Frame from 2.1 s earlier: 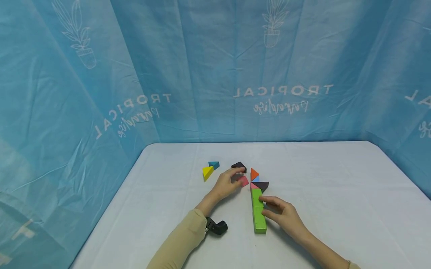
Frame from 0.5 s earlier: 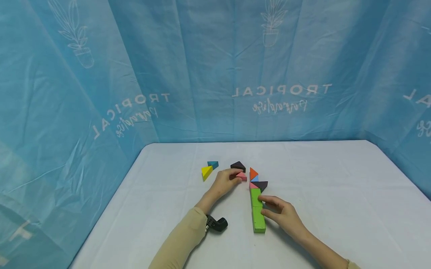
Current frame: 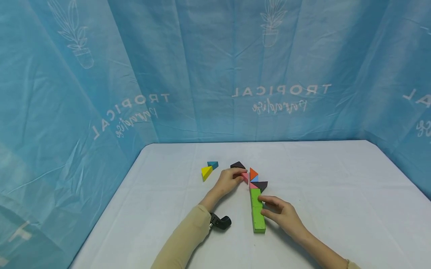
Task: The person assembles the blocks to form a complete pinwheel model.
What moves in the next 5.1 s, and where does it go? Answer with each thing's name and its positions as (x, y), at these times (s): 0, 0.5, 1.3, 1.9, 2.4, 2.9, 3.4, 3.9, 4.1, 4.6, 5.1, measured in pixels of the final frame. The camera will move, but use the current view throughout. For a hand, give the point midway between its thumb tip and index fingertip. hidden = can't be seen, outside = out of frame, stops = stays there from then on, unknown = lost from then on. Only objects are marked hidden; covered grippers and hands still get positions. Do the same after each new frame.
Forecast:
dark brown triangular block: (238, 165) (238, 165) (238, 167) (232, 166) (238, 176) (240, 177) stops
left hand: (240, 174) (242, 173) (235, 164) (230, 163) (234, 172) (237, 174) (239, 175) (223, 156) (212, 152) (210, 160) (210, 157)

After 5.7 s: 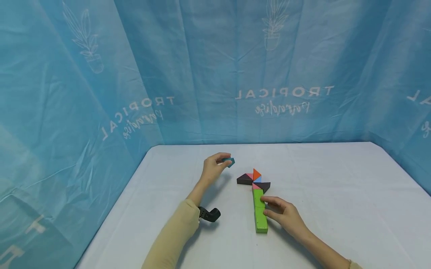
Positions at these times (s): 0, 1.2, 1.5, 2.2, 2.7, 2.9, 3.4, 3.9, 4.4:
small teal triangular block: (228, 161) (229, 182) (228, 185) (228, 184) (225, 182) (225, 183) (226, 180) (245, 185) (245, 187)
left hand: (226, 158) (227, 179) (226, 178) (225, 177) (221, 174) (222, 174) (221, 180) (239, 186) (240, 186)

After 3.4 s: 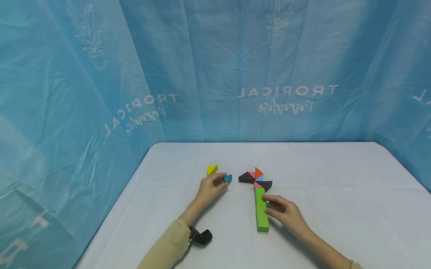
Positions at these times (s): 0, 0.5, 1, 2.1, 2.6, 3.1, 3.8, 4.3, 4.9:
small teal triangular block: (228, 179) (247, 184) (247, 186) (250, 182) stops
yellow triangular block: (212, 170) (212, 170) (212, 170) (212, 170) (212, 170) (212, 170) (212, 170) (220, 166) (245, 179)
left hand: (223, 178) (241, 185) (242, 185) (244, 181) (236, 171) (207, 163) (206, 170) (214, 167) (239, 180)

